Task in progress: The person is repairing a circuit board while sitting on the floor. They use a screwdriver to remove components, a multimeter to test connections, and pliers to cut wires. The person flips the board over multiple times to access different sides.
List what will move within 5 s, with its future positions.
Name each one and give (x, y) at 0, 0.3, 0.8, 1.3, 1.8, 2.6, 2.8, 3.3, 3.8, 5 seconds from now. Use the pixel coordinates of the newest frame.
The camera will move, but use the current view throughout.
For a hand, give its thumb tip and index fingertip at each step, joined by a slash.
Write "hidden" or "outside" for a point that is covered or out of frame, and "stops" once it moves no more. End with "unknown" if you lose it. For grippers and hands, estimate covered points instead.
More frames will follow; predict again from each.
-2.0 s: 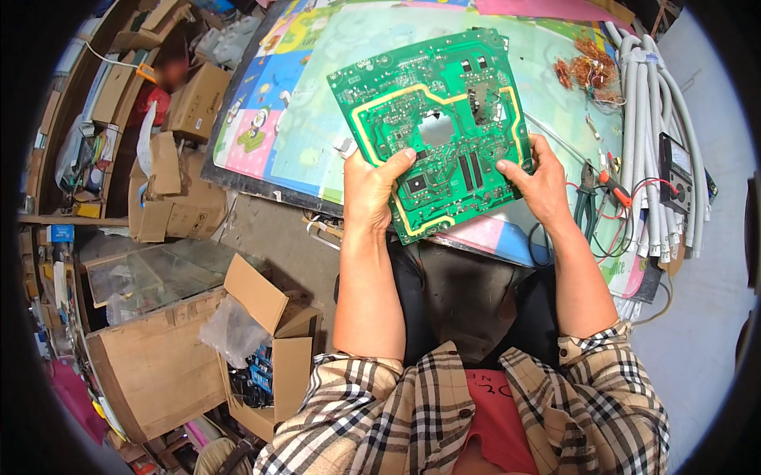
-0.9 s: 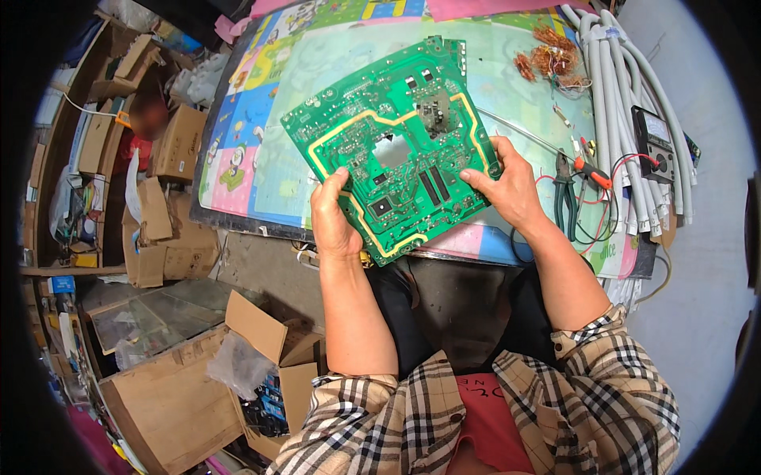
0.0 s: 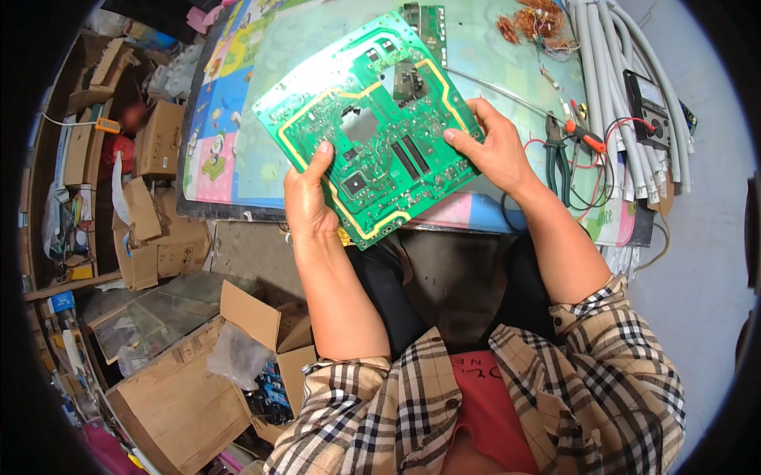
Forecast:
large green and yellow circuit board: (371, 128) (372, 130) (368, 135) (347, 127) (461, 158) (469, 158) (469, 161) (455, 160) (452, 162) (444, 176)
narrow green circuit board: (423, 47) (423, 47) (423, 47) (423, 47) (423, 47) (423, 47) (423, 47) (423, 47) (423, 47) (380, 44)
long screwdriver with red handle: (531, 106) (531, 106) (531, 106) (531, 106) (531, 106) (531, 106) (531, 106) (516, 102) (510, 79) hidden
left hand: (329, 142)/(330, 134) (330, 142)/(329, 133) (322, 143)/(323, 136) (317, 141)/(312, 135) (454, 189)/(456, 167) (475, 212)/(472, 180) (476, 208)/(472, 175) (463, 185)/(464, 161) (463, 185)/(467, 164) (493, 215)/(485, 180)
right hand: (449, 134)/(461, 116) (450, 130)/(459, 115) (474, 104)/(469, 106) (490, 94)/(478, 100) (528, 83)/(505, 104) (508, 117)/(503, 107) (506, 116)/(503, 114) (513, 119)/(523, 128) (529, 87)/(532, 86) (439, 30)/(441, 33)

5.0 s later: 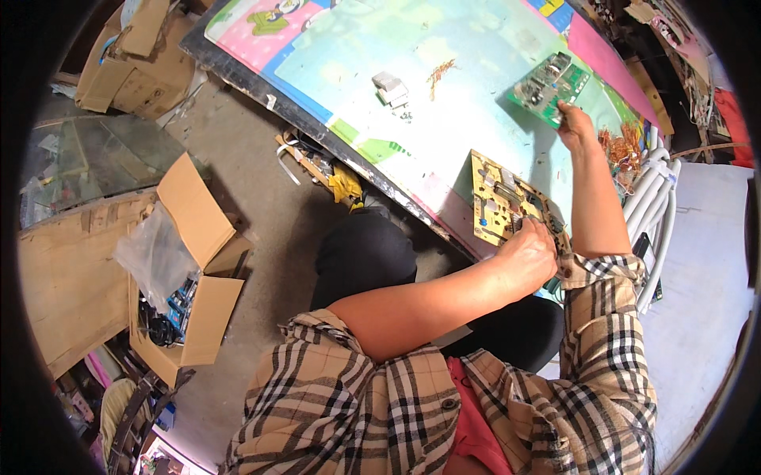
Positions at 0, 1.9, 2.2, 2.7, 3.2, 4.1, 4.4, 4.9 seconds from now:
large green and yellow circuit board: (514, 209) (500, 225) (498, 229) (500, 233) (557, 148) (513, 159) (472, 196) (231, 66)
narrow green circuit board: (552, 88) (483, 185) (481, 187) (498, 198) (582, 140) (512, 82) (430, 114) outside
small silver metal heat sinks: (390, 89) (400, 87) (400, 85) (428, 73) (674, 268) hidden hidden (637, 218)
left hand: (534, 261)/(542, 234) (540, 265)/(548, 243) (542, 268)/(547, 245) (550, 265)/(551, 243) (513, 175)/(521, 150) (473, 168)/(475, 158) (419, 199)/(426, 191) (125, 162)/(169, 120)
right hand: (561, 101)/(558, 103) (396, 87)/(392, 77) (394, 91)/(399, 74) (417, 79)/(415, 71) (682, 280)/(687, 250) (582, 232)/(562, 221) (555, 239)/(537, 235) (641, 168)/(611, 188)

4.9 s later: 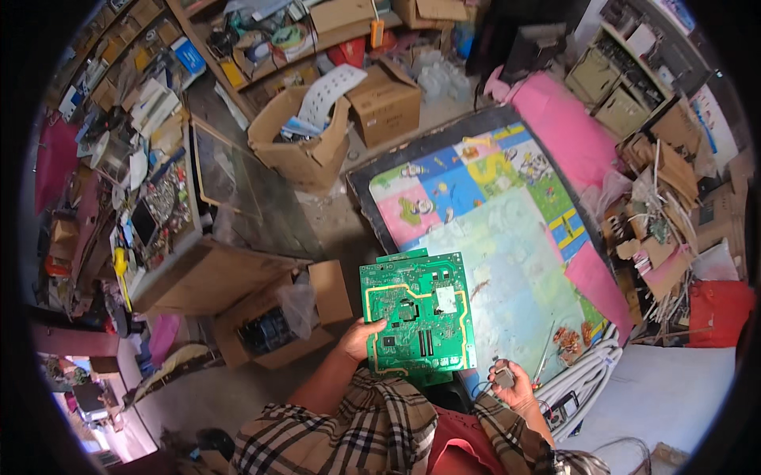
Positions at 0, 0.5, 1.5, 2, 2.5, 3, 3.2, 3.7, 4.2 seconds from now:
large green and yellow circuit board: (417, 315) (320, 261) (276, 150) (242, 132) (233, 152) (232, 156) (245, 131) (321, 54) (348, 43)
narrow green circuit board: (403, 258) (273, 212) (261, 110) (230, 106) (220, 126) (219, 129) (236, 105) (327, 42) (354, 35)
small silver metal heat sinks: (503, 375) (484, 326) (414, 162) (379, 87) (340, 63) (343, 81) (362, 80) (418, 49) (431, 37)
left hand: (384, 322)/(392, 311) (283, 283)/(297, 270) (254, 157)/(250, 160) (228, 137)/(218, 148) (218, 160)/(208, 174) (220, 160)/(204, 176) (233, 134)/(224, 143) (306, 54)/(306, 54) (332, 41)/(329, 44)
right hand: (512, 362)/(498, 365) (493, 309)/(476, 313) (421, 143)/(408, 151) (384, 70)/(375, 81) (342, 46)/(333, 61) (344, 67)/(340, 76) (361, 67)/(358, 75) (420, 42)/(415, 46) (432, 29)/(430, 36)

